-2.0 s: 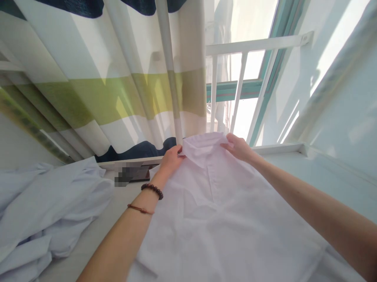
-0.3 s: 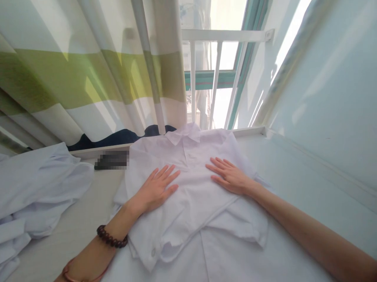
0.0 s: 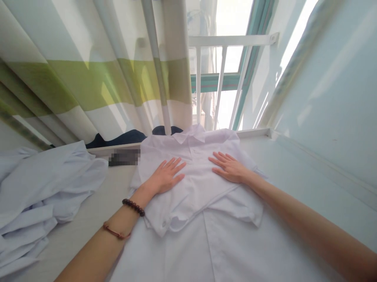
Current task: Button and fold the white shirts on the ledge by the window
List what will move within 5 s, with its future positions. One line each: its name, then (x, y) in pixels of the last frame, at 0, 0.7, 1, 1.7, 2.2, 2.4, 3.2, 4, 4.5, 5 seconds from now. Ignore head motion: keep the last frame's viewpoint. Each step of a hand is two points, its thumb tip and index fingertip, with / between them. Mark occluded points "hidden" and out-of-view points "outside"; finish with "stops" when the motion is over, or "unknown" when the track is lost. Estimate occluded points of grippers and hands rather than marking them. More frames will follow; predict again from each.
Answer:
white collared shirt: (201, 200) (200, 192) (198, 189) (196, 180) (194, 181) (195, 181) (195, 180) (197, 188) (197, 199) (195, 201)
left hand: (184, 175)/(185, 164) (183, 166)/(184, 156) (183, 174)/(183, 161) (174, 132)/(171, 137) (176, 130)/(172, 126) (177, 132)/(172, 123) (174, 131)/(172, 136) (181, 197)/(182, 193) (146, 201)/(158, 190) (122, 195)/(137, 189)

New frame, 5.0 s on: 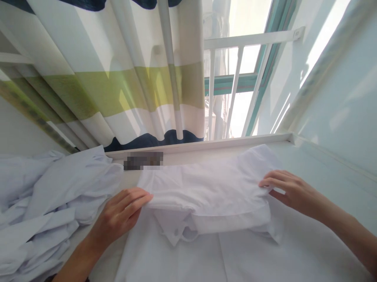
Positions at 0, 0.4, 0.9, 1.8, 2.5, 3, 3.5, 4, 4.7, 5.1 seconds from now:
white collared shirt: (212, 215) (212, 216) (217, 217) (223, 193) (223, 191) (223, 187) (223, 189) (226, 192) (226, 191) (226, 195)
left hand: (138, 202)/(153, 198) (134, 203)/(140, 209) (169, 192)/(174, 186) (206, 167)/(203, 157) (187, 167)/(184, 157) (196, 189)/(200, 171) (190, 167)/(187, 173) (185, 165)/(183, 171) (188, 172)/(187, 178) (191, 192)/(192, 188)
right hand: (266, 188)/(260, 189) (268, 182)/(260, 181) (261, 182)/(251, 178) (242, 158)/(242, 150) (257, 153)/(260, 145) (270, 158)/(266, 149) (254, 169)/(248, 170) (252, 166)/(251, 165) (256, 189)/(250, 179) (264, 195)/(261, 192)

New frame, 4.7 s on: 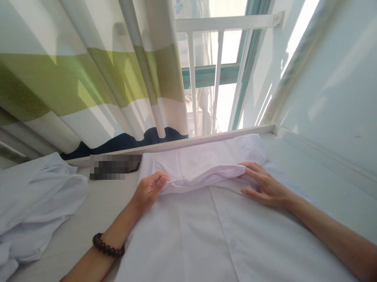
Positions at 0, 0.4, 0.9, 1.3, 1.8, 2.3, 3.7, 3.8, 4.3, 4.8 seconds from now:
left hand: (166, 178)/(167, 185) (171, 202)/(172, 197) (169, 202)/(177, 201) (171, 202)/(181, 197) (172, 186)/(177, 178) (163, 194)/(173, 196) (234, 190)/(236, 191) (236, 192)/(238, 191) (235, 195)/(237, 195) (234, 190)/(234, 194)
right hand: (242, 189)/(236, 178) (251, 195)/(248, 191) (247, 183)/(235, 166) (229, 143)/(222, 142) (228, 154)/(223, 150) (256, 198)/(256, 191) (252, 178)/(253, 183) (251, 180)/(252, 184) (251, 183)/(255, 185) (269, 199)/(272, 200)

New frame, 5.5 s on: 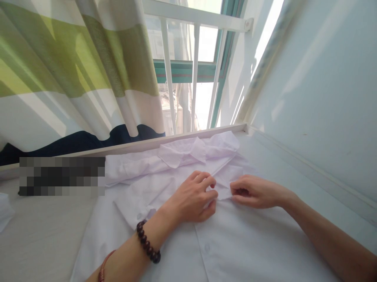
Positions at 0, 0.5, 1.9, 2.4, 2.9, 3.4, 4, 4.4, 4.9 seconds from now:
white collared shirt: (187, 200) (188, 199) (188, 208) (188, 207) (187, 202) (187, 203) (187, 208) (187, 204) (189, 225)
left hand: (214, 199)/(215, 199) (222, 205)/(222, 181) (134, 228)/(155, 220) (139, 219)/(145, 223) (133, 173)/(144, 165) (150, 179)/(152, 163) (147, 199)/(151, 187) (146, 182)/(152, 175) (109, 220)/(125, 211)
right hand: (234, 198)/(245, 199) (227, 181)/(237, 182) (232, 210)/(232, 199) (230, 194)/(232, 199) (211, 157)/(203, 150) (202, 157)/(200, 154) (210, 183)/(209, 185) (206, 173)/(203, 175) (248, 184)/(231, 189)

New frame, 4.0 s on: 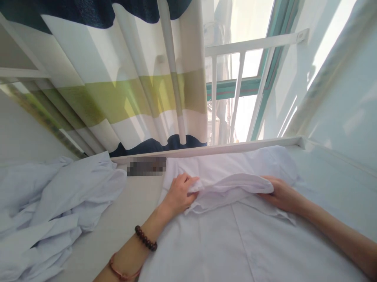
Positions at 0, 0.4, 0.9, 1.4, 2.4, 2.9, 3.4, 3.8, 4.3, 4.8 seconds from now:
white collared shirt: (231, 208) (231, 205) (241, 219) (240, 216) (240, 225) (246, 231) (245, 231) (244, 233) (240, 230) (243, 229)
left hand: (197, 191)/(200, 182) (195, 178)/(199, 174) (183, 195)/(191, 192) (183, 207)/(195, 191) (167, 217)/(190, 211) (179, 255)/(202, 244) (159, 239)/(182, 244) (170, 236)/(180, 230) (204, 175)/(202, 166) (191, 172)/(185, 163)
right hand: (255, 190)/(253, 192) (250, 181)/(246, 182) (303, 197)/(281, 198) (298, 207)/(272, 191) (341, 239)/(318, 225) (360, 265)/(342, 266) (376, 262)/(366, 272) (367, 262)/(331, 247) (252, 172)/(253, 162) (278, 165)/(283, 157)

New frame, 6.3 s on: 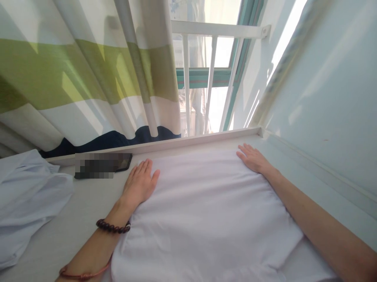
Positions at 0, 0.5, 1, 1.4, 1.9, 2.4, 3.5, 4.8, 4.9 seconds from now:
left hand: (157, 172)/(149, 162) (125, 192)/(119, 179) (129, 188)/(125, 176) (137, 184)/(132, 173) (136, 184)/(129, 174) (152, 165)/(145, 158) (160, 165)/(157, 156) (186, 211)/(189, 188) (184, 200)/(187, 186)
right hand: (238, 153)/(239, 147) (217, 156)/(221, 149) (213, 156)/(217, 150) (218, 155)/(220, 150) (218, 155)/(221, 150) (229, 148)/(232, 144) (210, 150)/(212, 145) (210, 164)/(212, 154) (211, 160)/(211, 152)

